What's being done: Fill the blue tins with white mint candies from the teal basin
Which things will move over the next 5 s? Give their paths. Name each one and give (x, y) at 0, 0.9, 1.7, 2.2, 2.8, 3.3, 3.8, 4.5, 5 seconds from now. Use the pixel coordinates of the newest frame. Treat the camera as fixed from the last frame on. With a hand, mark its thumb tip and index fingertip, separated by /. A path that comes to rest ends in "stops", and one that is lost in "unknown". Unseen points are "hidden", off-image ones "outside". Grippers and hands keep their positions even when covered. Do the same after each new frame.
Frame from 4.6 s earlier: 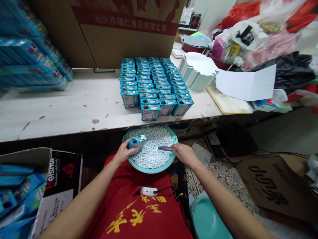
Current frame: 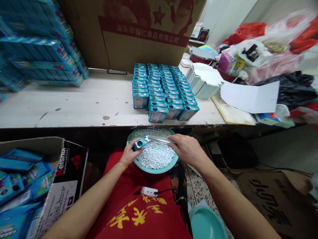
blue candy tin: (141, 143) (143, 143) (141, 106) stops
blue candy tin: hidden hidden hidden hidden (25, 190) (137, 150) (141, 145) (147, 144) (141, 145)
narrow metal scoop: (160, 139) (157, 143) (162, 148) (162, 152) (161, 157) (167, 152) (159, 146) (158, 144) (171, 150)
left hand: (142, 149)/(141, 139) (145, 148)/(145, 139) (119, 113)/(111, 103) unknown
right hand: (169, 143)/(167, 140) (166, 147)/(163, 143) (171, 152)/(168, 147) unknown

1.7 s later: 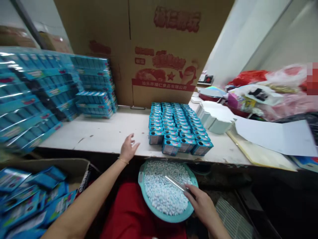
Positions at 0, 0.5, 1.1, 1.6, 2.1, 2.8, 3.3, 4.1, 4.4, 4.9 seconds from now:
blue candy tin: hidden hidden (62, 203) (150, 182) (155, 177) (160, 177) (155, 177) (156, 174) stops
narrow metal scoop: (177, 184) (176, 190) (176, 197) (183, 191) (173, 182) (173, 178) (187, 188) (175, 176) (170, 177) (174, 176)

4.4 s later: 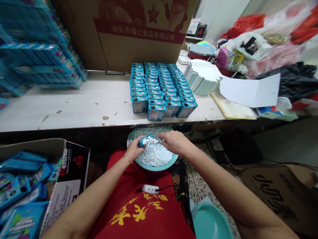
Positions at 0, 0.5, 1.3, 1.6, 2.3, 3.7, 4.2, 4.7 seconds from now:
blue candy tin: (144, 141) (142, 141) (135, 139) (142, 139) stops
narrow metal scoop: (154, 140) (158, 139) (161, 140) (156, 137) (166, 149) (152, 141) (161, 136) (149, 143)
left hand: (144, 147)/(145, 137) (144, 146)/(144, 136) (139, 143)/(135, 134) (143, 145)/(144, 135) (143, 145)/(140, 138) stops
right hand: (163, 142)/(160, 140) (168, 141)/(165, 139) (167, 145)/(164, 141) (164, 140)/(160, 138) (172, 150)/(169, 148) (159, 142)/(159, 142) (171, 139)/(168, 135) (161, 145)/(156, 141)

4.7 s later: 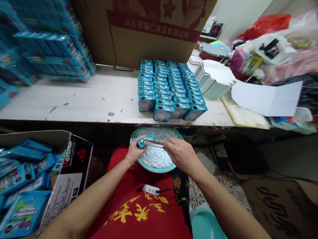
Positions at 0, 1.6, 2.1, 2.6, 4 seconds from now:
blue candy tin: (146, 140) (147, 107) stops
blue candy tin: hidden hidden (23, 181) (102, 166) (146, 141)
narrow metal scoop: (154, 143) (169, 156) (169, 155) (169, 155) (164, 140)
right hand: (167, 147)/(162, 142) (174, 160)/(172, 158) (175, 160)/(174, 157) (175, 159)/(174, 155) (173, 145)/(169, 141)

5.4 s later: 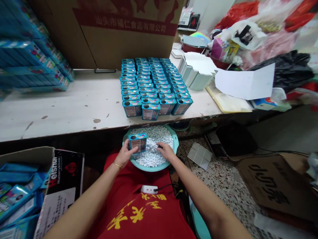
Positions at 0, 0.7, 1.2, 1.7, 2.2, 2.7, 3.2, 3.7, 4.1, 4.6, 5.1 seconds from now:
narrow metal scoop: (156, 145) (157, 138) (149, 141) (156, 147) (157, 141) (149, 142) (159, 142) (157, 147) (155, 140) (147, 141) (157, 138)
right hand: (158, 149)/(156, 144) (165, 143)/(160, 139) (156, 141)/(157, 141) (159, 149)/(157, 146) (163, 146)/(160, 142) (156, 143)/(156, 141) (170, 146)/(167, 144) (157, 150)/(155, 146) (163, 145)/(159, 141) (154, 143)/(154, 141) (165, 140)/(164, 138)

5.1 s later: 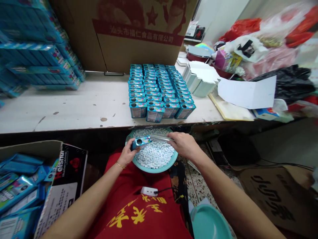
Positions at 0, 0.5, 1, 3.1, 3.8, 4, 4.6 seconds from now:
blue candy tin: (141, 143) (141, 140) (141, 137) (139, 115) stops
blue candy tin: hidden hidden hidden (12, 182) (110, 192) (109, 183) (136, 143)
narrow metal scoop: (161, 138) (162, 133) (156, 130) (161, 154) (169, 153) (162, 151) (160, 140)
left hand: (140, 147)/(137, 140) (142, 145)/(139, 136) (142, 143)/(138, 134) (17, 186)/(6, 176) (102, 214)/(110, 187) (108, 191)/(112, 175) (139, 147)/(136, 140)
right hand: (169, 141)/(167, 138) (171, 139)/(168, 135) (164, 140)/(162, 133) (165, 163)/(167, 158) (178, 155)/(174, 154) (165, 152)/(163, 152) (167, 146)/(163, 141)

